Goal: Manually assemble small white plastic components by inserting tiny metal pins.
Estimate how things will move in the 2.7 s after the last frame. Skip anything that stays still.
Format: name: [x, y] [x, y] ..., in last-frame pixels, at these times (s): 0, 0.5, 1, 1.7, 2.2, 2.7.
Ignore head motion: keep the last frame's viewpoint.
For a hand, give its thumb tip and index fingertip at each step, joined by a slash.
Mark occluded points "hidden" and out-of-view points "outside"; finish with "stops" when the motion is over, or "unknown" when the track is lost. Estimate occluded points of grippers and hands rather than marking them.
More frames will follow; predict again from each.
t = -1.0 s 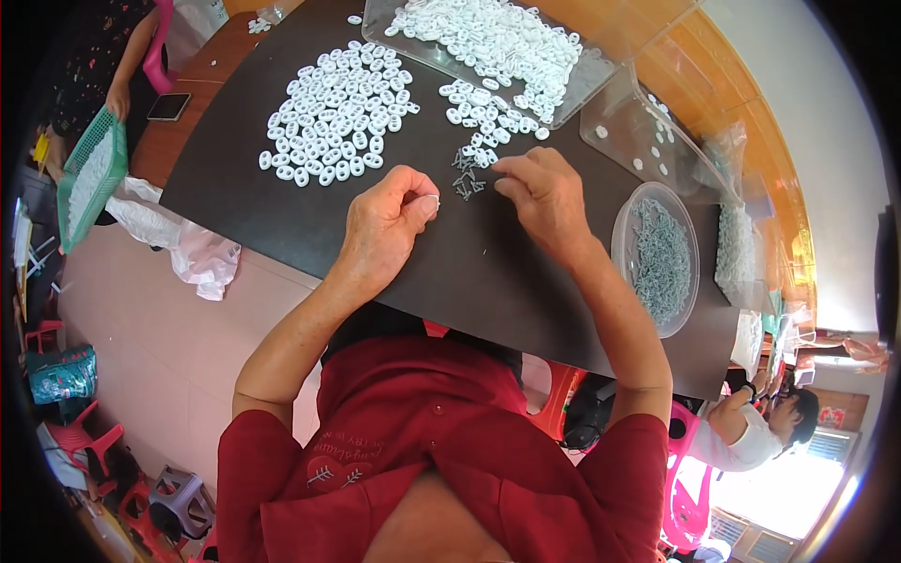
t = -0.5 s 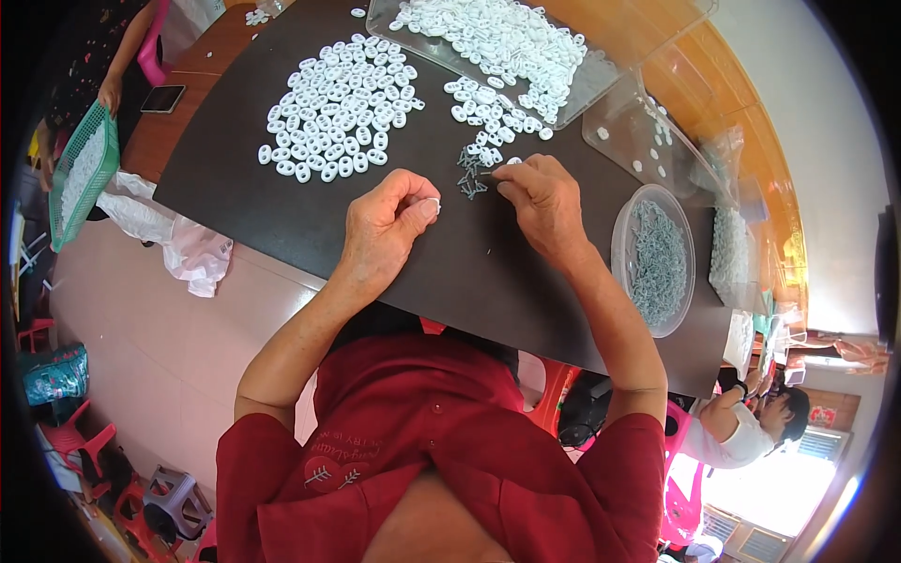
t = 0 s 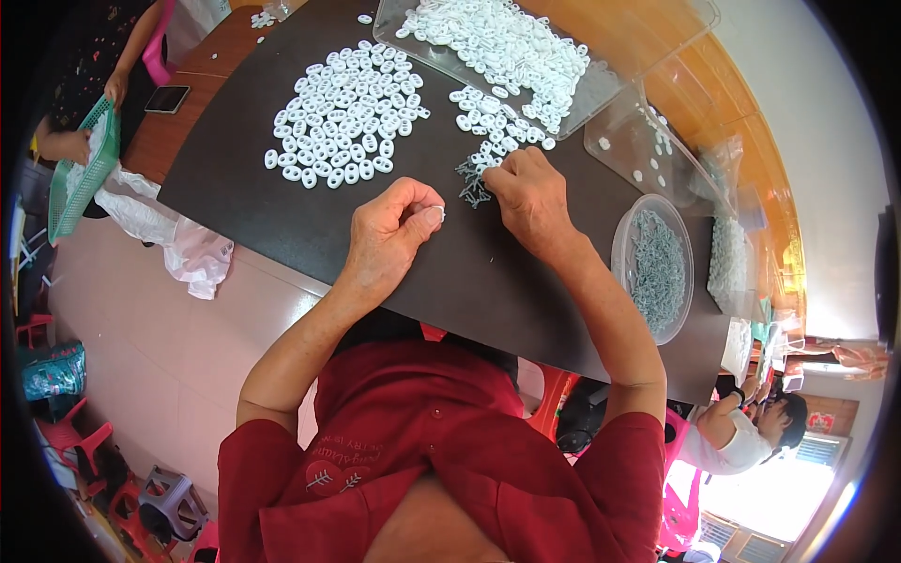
small white oval plastic component: [439, 213] [437, 207] [446, 217] [453, 231] stops
tiny gray metal pin: hidden hidden [465, 217] [461, 234] [457, 235] [456, 228]
left hand: [442, 209]/[438, 211] [436, 205]/[438, 204] [445, 215]/[452, 212] [450, 227]/[457, 224] [454, 234]/[458, 234] [447, 229]/[454, 222]
right hand: [503, 182]/[495, 180] [500, 182]/[502, 182] [473, 227]/[475, 213] [468, 240]/[470, 223] [462, 239]/[467, 225] [463, 234]/[468, 220]

